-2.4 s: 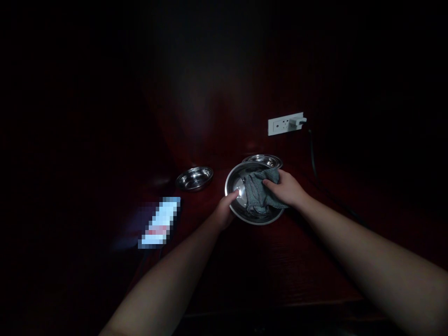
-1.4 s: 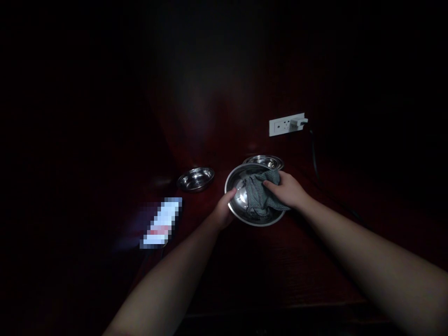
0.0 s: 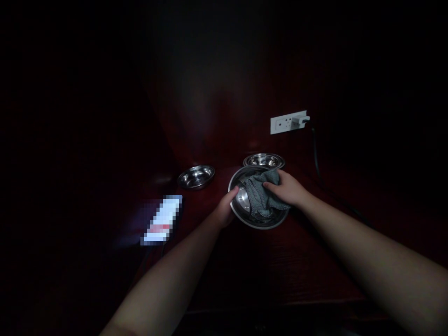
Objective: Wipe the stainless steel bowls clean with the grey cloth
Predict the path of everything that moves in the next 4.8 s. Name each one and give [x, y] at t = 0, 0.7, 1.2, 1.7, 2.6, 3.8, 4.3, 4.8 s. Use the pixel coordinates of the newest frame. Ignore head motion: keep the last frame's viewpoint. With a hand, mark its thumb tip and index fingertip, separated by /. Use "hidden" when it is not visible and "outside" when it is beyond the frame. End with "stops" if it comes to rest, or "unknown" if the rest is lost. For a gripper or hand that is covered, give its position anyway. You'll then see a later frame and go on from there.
large stainless steel bowl: [259, 197] [261, 185] [256, 185] [257, 186] [256, 187] [257, 186] [260, 191] [261, 186]
grey cloth: [263, 193] [266, 184] [265, 184] [266, 183] [265, 185] [265, 186] [267, 189] [267, 185]
left hand: [239, 186]/[253, 188] [235, 189]/[250, 186] [241, 190]/[253, 191] [241, 191]/[255, 192] [240, 189]/[254, 190] [239, 188]/[254, 189] [241, 190]/[255, 193] [246, 199]/[252, 190]
right hand: [265, 183]/[266, 177] [270, 178]/[270, 172] [270, 179]/[270, 171] [272, 176]/[271, 171] [269, 176]/[270, 172] [269, 179]/[269, 174] stops

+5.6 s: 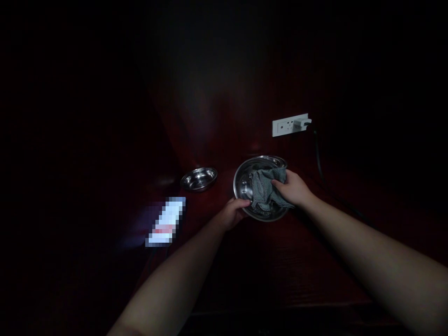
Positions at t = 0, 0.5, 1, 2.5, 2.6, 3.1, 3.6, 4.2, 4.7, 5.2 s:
large stainless steel bowl: [262, 189] [264, 193] [266, 198] [268, 201] [267, 200] [262, 193] [261, 194] [262, 193] stops
left hand: [250, 203]/[257, 195] [249, 201]/[257, 196] [244, 196]/[257, 199] [239, 189]/[258, 191] [239, 190]/[257, 189] [240, 192]/[255, 190] [235, 187]/[253, 185] [233, 185]/[254, 184] [235, 188]/[257, 186] [235, 187]/[255, 188]
right hand: [273, 181]/[271, 176] [273, 181]/[273, 175] [272, 183]/[271, 179] [270, 183]/[270, 181] [272, 181]/[272, 180] [268, 182]/[268, 181] [268, 190]/[267, 183] [269, 185]/[268, 181] stops

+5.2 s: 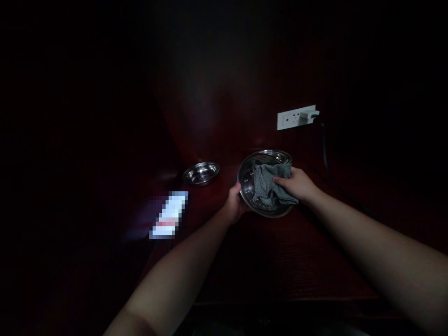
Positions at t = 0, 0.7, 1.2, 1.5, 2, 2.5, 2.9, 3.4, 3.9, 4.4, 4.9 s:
large stainless steel bowl: [265, 185] [271, 186] [271, 192] [271, 193] [268, 192] [269, 191] [269, 191] [269, 190] [268, 190] [265, 186] [260, 183]
left hand: [238, 182]/[258, 183] [264, 208]/[262, 182] [252, 197]/[259, 189] [244, 187]/[259, 189] [250, 193]/[257, 184] [252, 191]/[262, 188] [251, 189]/[263, 189] [251, 189]/[261, 186] [251, 190]/[258, 185] [247, 188]/[254, 184] [241, 187]/[248, 181]
right hand: [274, 179]/[273, 175] [274, 174]/[275, 173] [272, 178]/[273, 178] [272, 178]/[274, 181] [273, 175]/[274, 180] [274, 173]/[274, 177] [275, 174]/[275, 177] [278, 182]/[273, 178] [277, 180]/[273, 177] [276, 172]/[278, 171] [278, 166]/[294, 168]

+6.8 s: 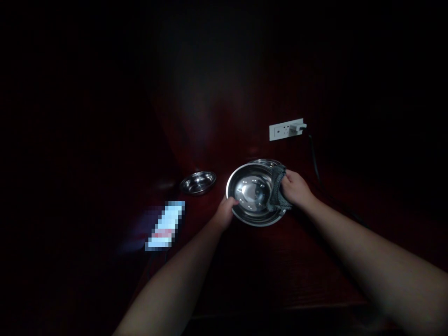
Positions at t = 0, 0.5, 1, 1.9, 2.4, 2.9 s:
large stainless steel bowl: [256, 194] [262, 203] [256, 193] [252, 191] stops
grey cloth: [278, 189] [273, 194] [269, 190] stops
left hand: [236, 202]/[240, 194] [240, 199]/[244, 193] [237, 191]/[248, 191] [234, 193]/[242, 187] [234, 192]/[242, 186] [232, 190]/[241, 185]

